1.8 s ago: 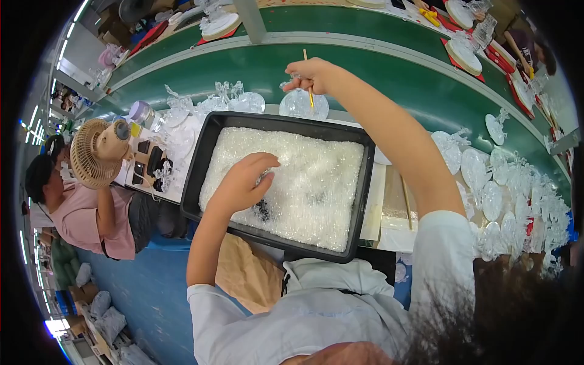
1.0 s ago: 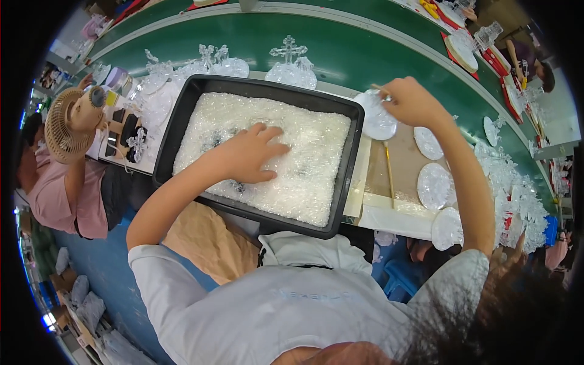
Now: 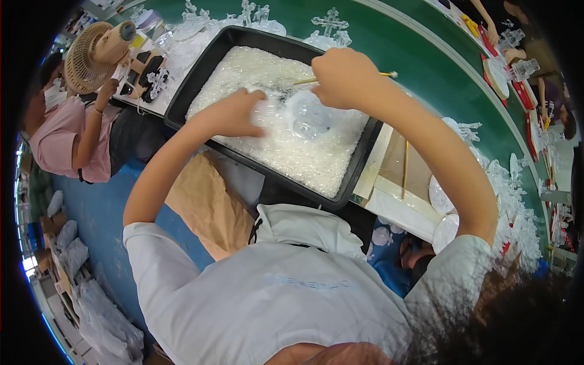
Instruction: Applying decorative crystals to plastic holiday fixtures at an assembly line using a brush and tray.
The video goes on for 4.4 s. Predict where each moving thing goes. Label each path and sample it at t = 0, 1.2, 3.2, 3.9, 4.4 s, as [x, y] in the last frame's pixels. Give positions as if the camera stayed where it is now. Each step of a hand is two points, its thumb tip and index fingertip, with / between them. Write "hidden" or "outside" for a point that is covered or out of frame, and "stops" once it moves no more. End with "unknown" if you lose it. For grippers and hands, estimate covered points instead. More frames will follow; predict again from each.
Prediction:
small wooden brush with gold ferrule: [345, 78] [315, 96] [353, 124] [345, 64] hidden
clear cross ornament on round base: [308, 114] [306, 115] [288, 91] [326, 101] [314, 91]
left hand: [258, 137]/[266, 97] [297, 137]/[298, 110] [239, 38]/[280, 22] [278, 57]/[277, 41] [336, 80]/[317, 64]
right hand: [315, 88]/[326, 78] [306, 101]/[307, 88] [329, 101]/[314, 92] [336, 67]/[322, 43] [375, 59]/[361, 32]

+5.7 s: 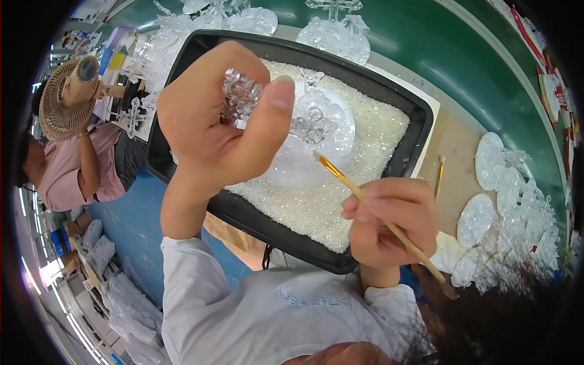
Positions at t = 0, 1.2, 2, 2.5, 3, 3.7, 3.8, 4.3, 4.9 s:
small wooden brush with gold ferrule: [383, 222] [381, 228] [369, 229] [361, 231] [411, 223] [365, 219] [356, 217] [361, 224] [368, 226]
clear cross ornament on round base: [292, 126] [287, 135] [282, 150] [285, 152] [309, 146] [310, 145] [311, 148] [314, 155] [312, 153]
left hand: [270, 77]/[257, 86] [263, 206]/[227, 176] [267, 239]/[236, 209] [279, 228]/[245, 207] [291, 158]/[280, 123] [300, 104]/[311, 79] [301, 109]/[311, 84] [281, 112]/[299, 90] [296, 125]/[294, 75]
right hand: [366, 201]/[376, 201] [361, 214]/[368, 214] [343, 237]/[357, 230] [338, 224]/[350, 223] [417, 223]/[428, 220] [351, 206]/[356, 206] [342, 203]/[345, 203] [350, 210]/[348, 213] [347, 211]/[347, 214]

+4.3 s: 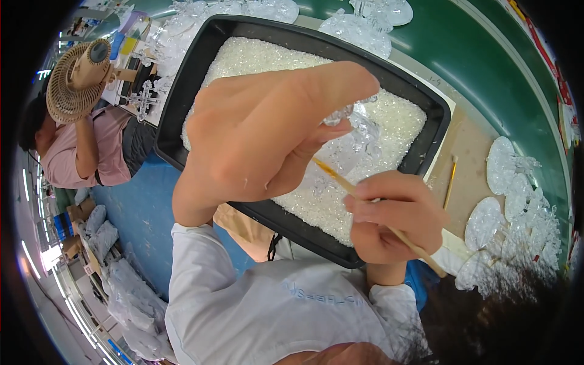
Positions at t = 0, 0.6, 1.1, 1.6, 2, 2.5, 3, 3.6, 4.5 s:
small wooden brush with gold ferrule: [379, 216] [386, 219] [390, 223] [384, 212] [408, 227] [394, 230] [387, 232] [382, 240] [400, 238]
left hand: [311, 95]/[329, 75] [330, 107]/[326, 58] [329, 114]/[323, 59] [335, 117]/[328, 67] [325, 114]/[325, 70] [314, 113]/[324, 73] [319, 120]/[329, 76] [320, 129]/[327, 67] [315, 166]/[317, 69]
right hand: [368, 202]/[368, 204] [365, 203]/[366, 206] [373, 207]/[377, 210] [376, 194]/[378, 200] [388, 202]/[396, 204] [386, 228]/[391, 225] [375, 225]/[381, 228] [365, 238]/[372, 238] [388, 234]/[391, 229]

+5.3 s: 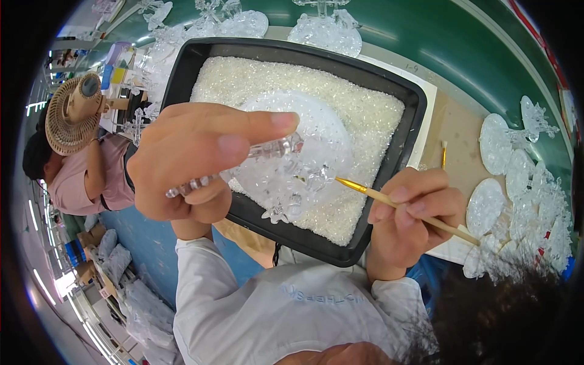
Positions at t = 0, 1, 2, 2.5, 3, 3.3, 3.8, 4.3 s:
small wooden brush with gold ferrule: [407, 209] hidden [451, 162] [318, 174] [334, 130] [333, 100] [356, 93] [345, 105]
clear cross ornament on round base: [287, 155] [493, 46] [512, 88] stops
clear cross ornament on round base: [535, 119] [535, 119] [542, 72] [317, 183] [308, 146] [339, 135] [346, 128] [338, 118]
left hand: [222, 149]/[244, 133] outside [272, 115]/[286, 81] [277, 107]/[300, 76] [256, 155]/[275, 110] [268, 169]/[272, 116] [272, 175]/[273, 130] [278, 169]/[281, 141]

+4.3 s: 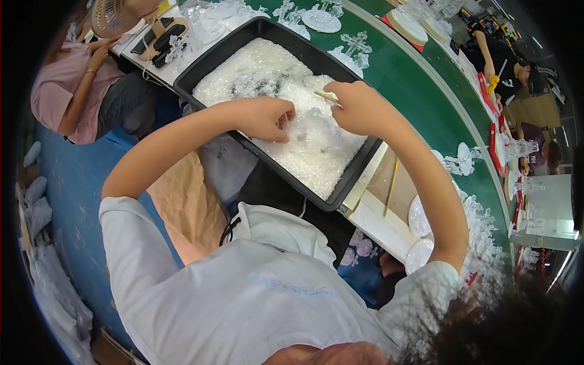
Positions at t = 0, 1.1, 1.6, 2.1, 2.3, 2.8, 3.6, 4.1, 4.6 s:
small wooden brush with gold ferrule: [345, 106] [336, 135] [325, 133] [329, 132] [330, 131] [442, 104] [435, 82] [415, 97] [353, 108]
clear cross ornament on round base: [324, 123] [311, 87] [293, 85] [289, 87] [290, 83] [423, 96] [399, 93] stops
clear cross ornament on round base: [322, 17] [322, 17] [322, 17] [322, 17] [322, 17] [322, 17] [439, 87] [382, 55] [322, 123]
left hand: [276, 136]/[283, 119] [289, 51]/[304, 61] [263, 38]/[298, 42] [261, 4]/[303, 21] [285, 21]/[319, 28] [328, 68]/[333, 79] [301, 130]/[327, 113] [270, 143]/[301, 117] [274, 141]/[304, 98]
right hand: [338, 109]/[331, 93] [331, 118]/[330, 102] [313, 117]/[316, 103] [309, 117]/[312, 104] [315, 118]/[319, 103] [426, 86]/[426, 82] [421, 83]/[421, 77] [397, 74]/[404, 74] [338, 117]/[340, 108]

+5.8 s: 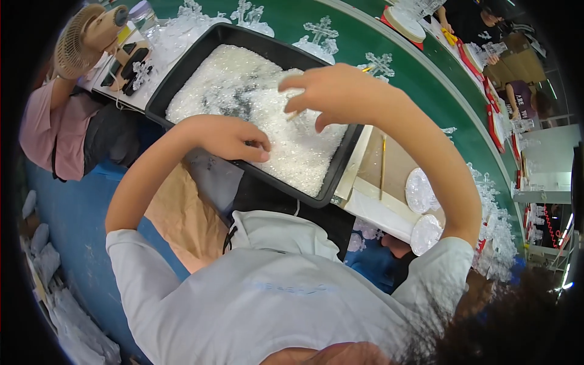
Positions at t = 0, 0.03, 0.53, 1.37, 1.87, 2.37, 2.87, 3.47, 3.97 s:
small wooden brush with gold ferrule: [328, 93] [327, 97] [340, 98] [306, 132] [299, 128] [302, 124] [306, 121] [317, 112] [326, 105]
clear cross ornament on round base: [308, 114] [307, 114] [293, 106] [286, 74] [277, 70] [274, 79] [287, 73] [282, 69] [320, 83]
left hand: [263, 160]/[265, 151] [265, 160]/[269, 152] [265, 81]/[270, 80] [231, 49]/[268, 63] [224, 27]/[265, 28] [250, 36]/[265, 23] [228, 24]/[254, 7] [248, 33]/[269, 13] [234, 19]/[259, 14]
right hand: [316, 122]/[299, 107] [315, 124]/[300, 112] [323, 102]/[324, 95] [309, 122]/[309, 99] [304, 122]/[301, 96] [308, 120]/[306, 92] [308, 114]/[304, 90] [315, 110]/[312, 85] [324, 98]/[324, 85]

